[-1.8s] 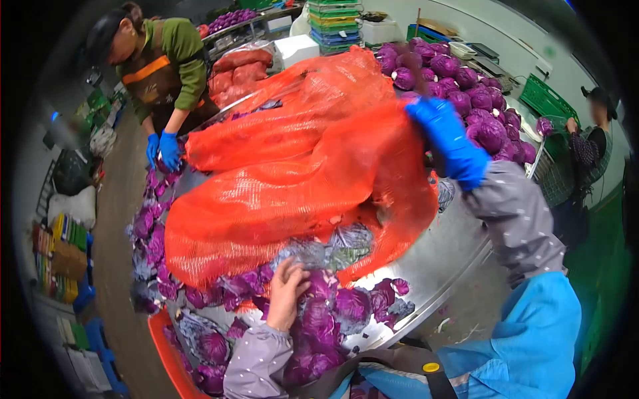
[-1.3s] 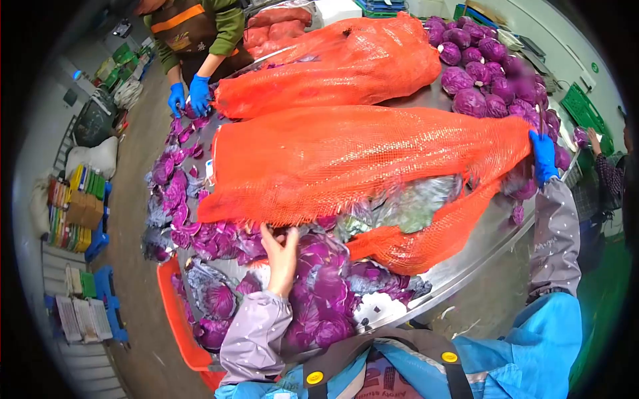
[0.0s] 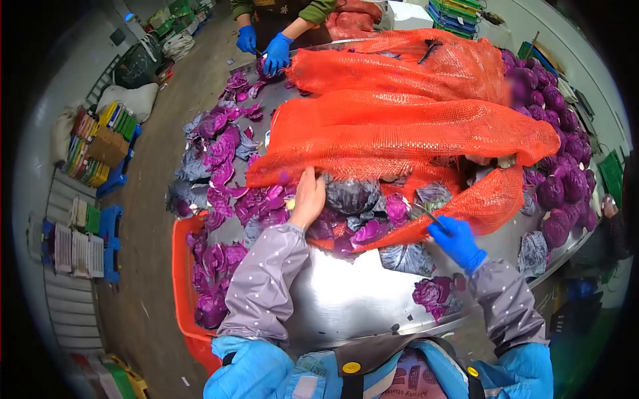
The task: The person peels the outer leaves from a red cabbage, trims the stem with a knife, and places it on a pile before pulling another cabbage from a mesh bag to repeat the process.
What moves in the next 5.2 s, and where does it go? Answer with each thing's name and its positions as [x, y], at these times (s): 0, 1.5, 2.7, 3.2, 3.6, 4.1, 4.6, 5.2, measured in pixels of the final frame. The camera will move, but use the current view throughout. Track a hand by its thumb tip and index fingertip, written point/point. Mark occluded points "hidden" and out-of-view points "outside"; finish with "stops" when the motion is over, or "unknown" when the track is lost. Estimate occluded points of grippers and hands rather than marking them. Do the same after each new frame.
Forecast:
curved knife: [429, 215] [369, 282] [362, 279] [345, 242] [357, 260] [359, 249] [387, 245] [360, 279]
red cabbage: [352, 195] [346, 289] [324, 304] [330, 298] [353, 289] [360, 297] [344, 303] [349, 294]
left hand: [324, 179]/[317, 172] [354, 309]/[320, 275] [328, 310]/[288, 289] [324, 309]/[296, 285] [357, 294]/[325, 272] [364, 298]/[336, 271] [353, 320]/[322, 285] [368, 304]/[334, 273]
right hand: [431, 227]/[434, 225] [386, 297]/[379, 283] [376, 290]/[374, 281] [366, 257]/[362, 246] [372, 276]/[364, 259] [367, 264]/[366, 254] [389, 267]/[390, 262] [380, 303]/[366, 279]

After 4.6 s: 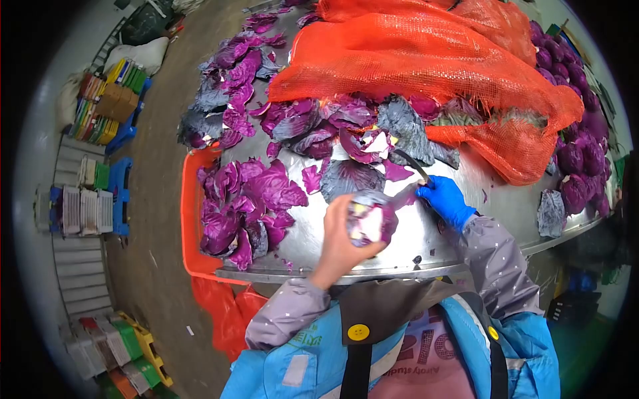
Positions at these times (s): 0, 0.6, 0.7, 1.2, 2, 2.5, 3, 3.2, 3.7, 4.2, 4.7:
curved knife: [414, 167] [388, 192] [384, 181] [395, 166] [363, 194] [354, 177] [382, 178] [384, 174] [410, 168] [372, 168] [393, 154]
red cabbage: [369, 219] [376, 209] [378, 208] [384, 217] [367, 215] [365, 208] [375, 224] [358, 207] [373, 212] [371, 206] [367, 218]
left hand: [378, 240]/[347, 196] [395, 223]/[361, 182] [397, 222]/[363, 181] [401, 236]/[375, 192] [377, 231]/[341, 189] [379, 219]/[346, 181] [370, 242]/[359, 191] [358, 227]/[320, 192] [386, 233]/[353, 192] [389, 224]/[363, 182] [381, 234]/[345, 197]
right hand: [416, 190]/[416, 187] [408, 223]/[396, 190] [407, 218]/[394, 184] [405, 189]/[398, 164] [397, 211]/[372, 191] [379, 182]/[358, 172] [389, 194]/[389, 176] [385, 198]/[389, 180] [414, 193]/[413, 171] [395, 183]/[384, 163] [387, 190]/[400, 158]

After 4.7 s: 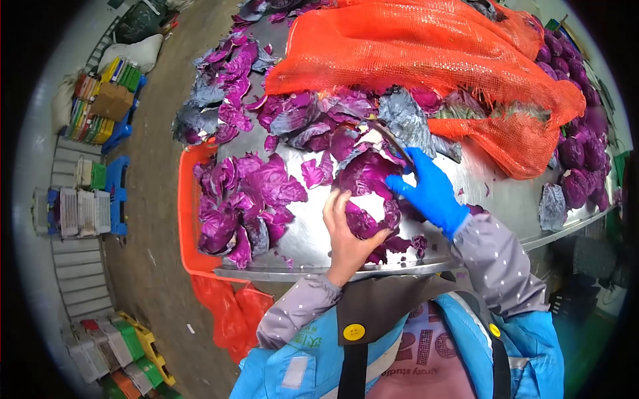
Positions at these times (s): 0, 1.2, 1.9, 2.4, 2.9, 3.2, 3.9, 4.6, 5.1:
curved knife: [395, 147] [423, 161] [383, 156] [396, 163] [405, 161] [348, 197] [355, 180] [337, 170] [370, 172]
red cabbage: [369, 213] [370, 210] [372, 206] [361, 208] [351, 214] [353, 212] [356, 212] [359, 226] [358, 222]
left hand: [384, 229]/[347, 192] [380, 235]/[355, 184] [386, 223]/[359, 180] [355, 232]/[331, 186] [371, 226]/[335, 190] [374, 220]/[336, 185] [378, 228]/[342, 188] [374, 245]/[346, 201] [373, 242]/[351, 203]
right hand: [389, 184]/[403, 151] [431, 197]/[428, 168] [401, 182]/[385, 156] [397, 186]/[396, 176] [413, 183]/[409, 159] [382, 217]/[357, 190] [364, 201]/[363, 173] [354, 196]/[348, 169] [368, 200]/[384, 187]

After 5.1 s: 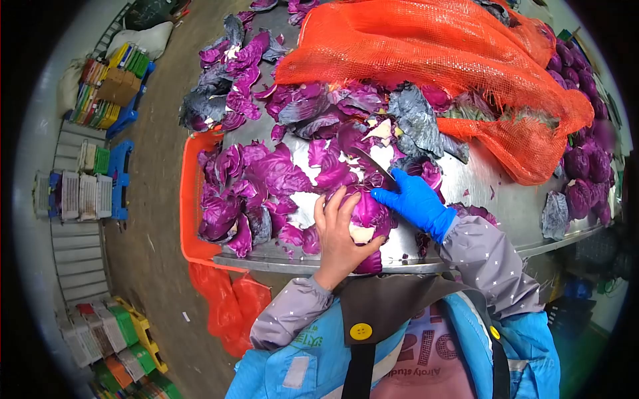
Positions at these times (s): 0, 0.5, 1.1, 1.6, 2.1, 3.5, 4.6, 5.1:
curved knife: [377, 167] [389, 156] [401, 169] [379, 172] [416, 141] [435, 168] [401, 164] [411, 146]
red cabbage: [362, 215] [346, 215] [349, 211] [354, 211] [369, 206] [372, 204] [371, 219] [334, 208]
left hand: [376, 237]/[357, 196] [351, 236]/[324, 200] [356, 212]/[330, 189] [362, 216]/[333, 194] [362, 203]/[346, 189] [361, 196]/[352, 180] [379, 243]/[370, 199] [290, 204]/[333, 189]
right hand: [374, 194]/[390, 183] [390, 176]/[393, 167] [387, 193]/[404, 163] [380, 197]/[391, 200] [403, 164]/[402, 171] [431, 195]/[431, 182] [393, 190]/[407, 172] [397, 197]/[402, 155]

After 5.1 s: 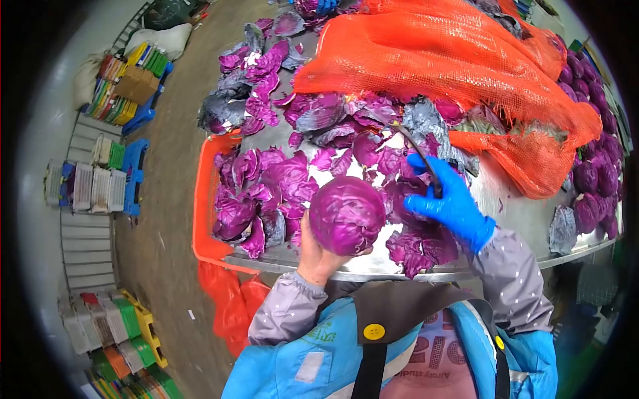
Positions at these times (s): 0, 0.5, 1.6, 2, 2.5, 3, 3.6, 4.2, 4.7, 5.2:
curved knife: [422, 158] [378, 223] [522, 117] [389, 244] [401, 244] [430, 182] [400, 222] [441, 201] [522, 264] [586, 226]
red cabbage: [346, 214] [364, 224] [383, 235] [378, 239] [380, 239] [386, 239] [381, 247] [387, 239] [521, 211] [597, 188]
left hand: [305, 208]/[346, 197] [338, 215]/[377, 212] [344, 218]/[385, 217] [358, 229]/[388, 219] [350, 219]/[391, 221] [352, 219]/[391, 225] [393, 269]/[390, 227] [354, 228]/[384, 204] [489, 223]/[485, 190] [471, 249]/[478, 215]
right hand: [407, 206]/[413, 166] [398, 243]/[388, 192] [485, 152]/[476, 136] [411, 252]/[392, 205] [416, 244]/[411, 212] [423, 225]/[422, 216] [419, 251]/[415, 206] [430, 239]/[429, 193] [539, 215]/[528, 196] [604, 221]/[598, 208]

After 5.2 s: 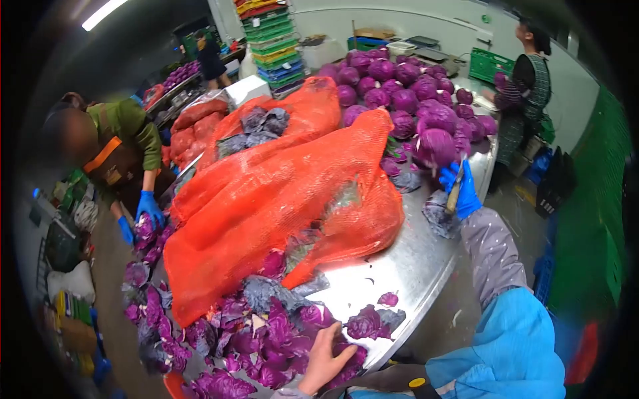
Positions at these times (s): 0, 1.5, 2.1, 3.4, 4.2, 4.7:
curved knife: [456, 186] hidden hidden [301, 338] [303, 314] [281, 331]
red cabbage: [435, 149] [427, 161] [427, 161] hidden hidden hidden
red cabbage: hidden [297, 205] [278, 247] [280, 352] [271, 367] [278, 379]
left hand: [357, 348]/[341, 323] [282, 211]/[300, 216] [254, 255]/[281, 240] [287, 354]/[254, 341] [279, 380]/[248, 364] [293, 387]/[257, 375]
right hand: [466, 159]/[452, 159] [283, 180]/[279, 172] [282, 261]/[281, 240] [322, 342]/[310, 335] [323, 324]/[321, 315] [300, 346]/[307, 334]

